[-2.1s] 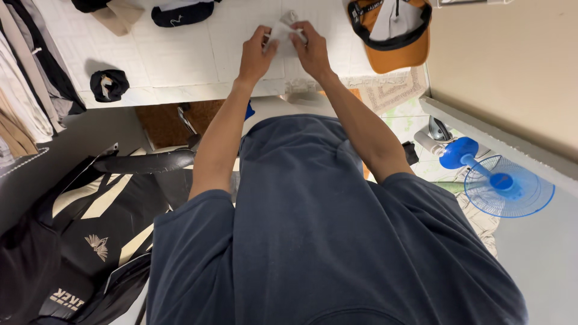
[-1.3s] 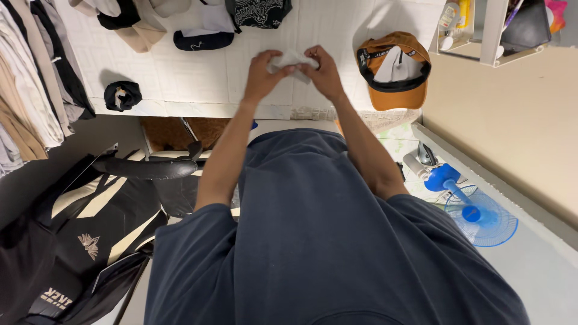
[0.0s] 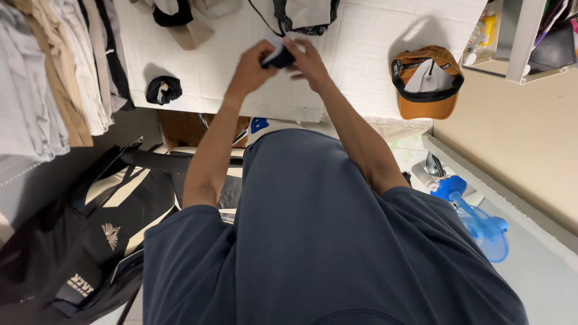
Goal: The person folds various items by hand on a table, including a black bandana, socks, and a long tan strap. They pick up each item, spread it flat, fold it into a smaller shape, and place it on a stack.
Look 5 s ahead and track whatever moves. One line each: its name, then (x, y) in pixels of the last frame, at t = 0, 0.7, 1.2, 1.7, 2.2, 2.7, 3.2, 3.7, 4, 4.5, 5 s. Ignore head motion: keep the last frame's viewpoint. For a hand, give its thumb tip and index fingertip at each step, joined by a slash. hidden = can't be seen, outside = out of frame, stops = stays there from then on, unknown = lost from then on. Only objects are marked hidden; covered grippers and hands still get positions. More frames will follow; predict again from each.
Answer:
white and navy sock: (279, 54) (345, 60) (368, 82) (350, 82) (344, 95) (330, 87) (335, 41) (325, 19) stops
white sock: (165, 5) (165, 5) (165, 5) (165, 5) (165, 5) (165, 5) (165, 5) (165, 5) (171, 2) outside (297, 73)
left hand: (275, 69)/(272, 54) (288, 87)/(274, 83) (359, 78)/(359, 65) (339, 68)/(341, 55) (336, 96)/(338, 87) (321, 76)/(320, 71) (332, 37)/(326, 31) (319, 14)/(314, 3) (215, 6)/outside outside (240, 40)/(256, 33)
right hand: (289, 44)/(295, 36) (374, 51)/(376, 47) (386, 59)/(391, 51) (372, 75)/(380, 56) (352, 92)/(354, 85) (332, 84)/(341, 68) (342, 33)/(347, 29) (335, 10)/outside (351, 33)/(353, 16) (289, 45)/(285, 28) (301, 63)/(299, 55)

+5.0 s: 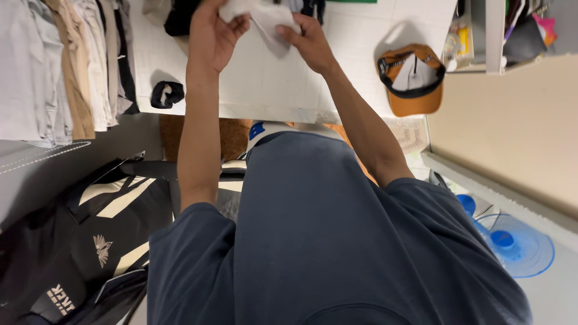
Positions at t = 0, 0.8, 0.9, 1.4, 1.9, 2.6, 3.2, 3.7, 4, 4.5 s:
white sock: (266, 22) (311, 79) (311, 77) (304, 78) (301, 73) (314, 73) (313, 58) (296, 14) (290, 3) (308, 26)
black sock: (180, 18) (180, 18) (180, 18) (180, 18) (180, 18) (180, 18) (180, 18) (180, 18) (180, 18) outside
left hand: outside (263, 57)/(266, 53) (272, 64)/(266, 61) (279, 80)/(273, 77) (290, 80)/(282, 80) (306, 78)/(297, 73) (297, 55)/(303, 43) (281, 11)/outside (282, 16)/outside (194, 23)/(180, 15)
right hand: (277, 32)/(276, 27) (330, 91)/(339, 64) (329, 89)/(340, 67) (327, 85)/(333, 85) (315, 79)/(312, 72) (324, 79)/(331, 67) (324, 61)/(326, 50) (306, 2)/(310, 5) (299, 13)/outside (299, 35)/(302, 22)

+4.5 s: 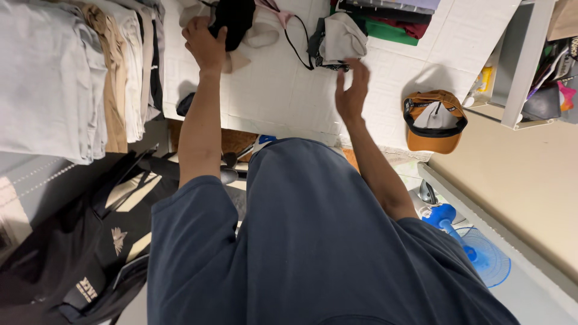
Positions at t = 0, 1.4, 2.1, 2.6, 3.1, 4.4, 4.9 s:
black sock: (233, 20) (346, 124) (346, 113) (370, 98) (383, 73) (374, 89) (374, 89)
left hand: (224, 30)/(209, 21) (322, 134)/(330, 119) (332, 116)/(321, 108) (356, 86)/(356, 77) (302, 52)/(298, 52) unknown
right hand: (340, 73)/(346, 61) (352, 138)/(342, 130) (347, 112)/(359, 97) (365, 94)/(374, 80) (378, 63)/(392, 63) unknown

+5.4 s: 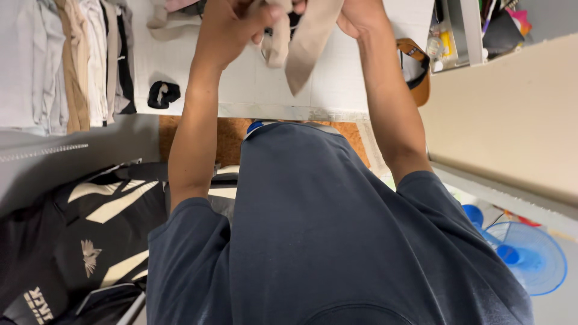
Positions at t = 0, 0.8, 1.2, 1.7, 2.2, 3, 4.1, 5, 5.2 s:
long tan strap: (305, 41) (305, 50) (311, 48) (304, 40) (332, 38) (312, 49) (309, 41) (313, 35) (311, 30)
left hand: (274, 11)/(268, 12) (257, 58)/(260, 27) (218, 33)/(216, 16) (198, 18)/(190, 8) (319, 46)/(315, 23) (311, 31)/(308, 25) (295, 18)/(301, 18) outside outside

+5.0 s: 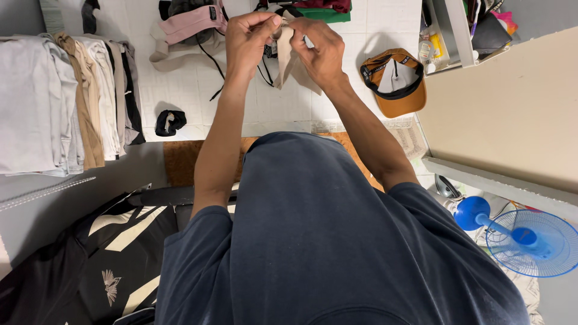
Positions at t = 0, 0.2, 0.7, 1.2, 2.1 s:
long tan strap: (287, 50) (285, 45) (283, 40) (282, 22) (267, 37)
left hand: (279, 18)/(280, 17) (272, 16)/(275, 17) (275, 12)/(274, 12) (258, 4)/(263, 5) (233, 8)/(238, 5)

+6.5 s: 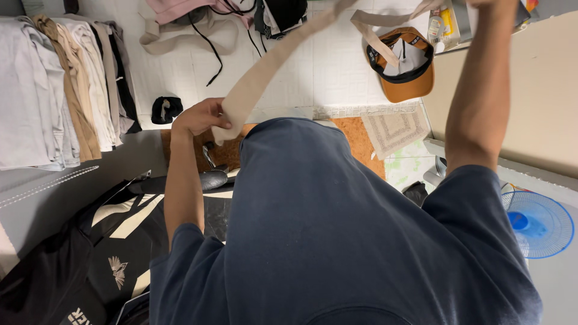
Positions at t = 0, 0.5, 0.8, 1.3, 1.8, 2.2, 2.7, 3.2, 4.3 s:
long tan strap: (280, 54) (299, 54) (322, 54) (320, 40) (267, 69) (265, 65) (272, 80) (272, 73) (267, 75)
left hand: (228, 126)/(238, 111) (289, 79)/(299, 5) (232, 44)/outside (102, 26)/(107, 11) (145, 63)/(150, 59) (154, 76)/(161, 75) (160, 78)/(164, 81) (163, 80)/(157, 73) (167, 86)/(164, 82)

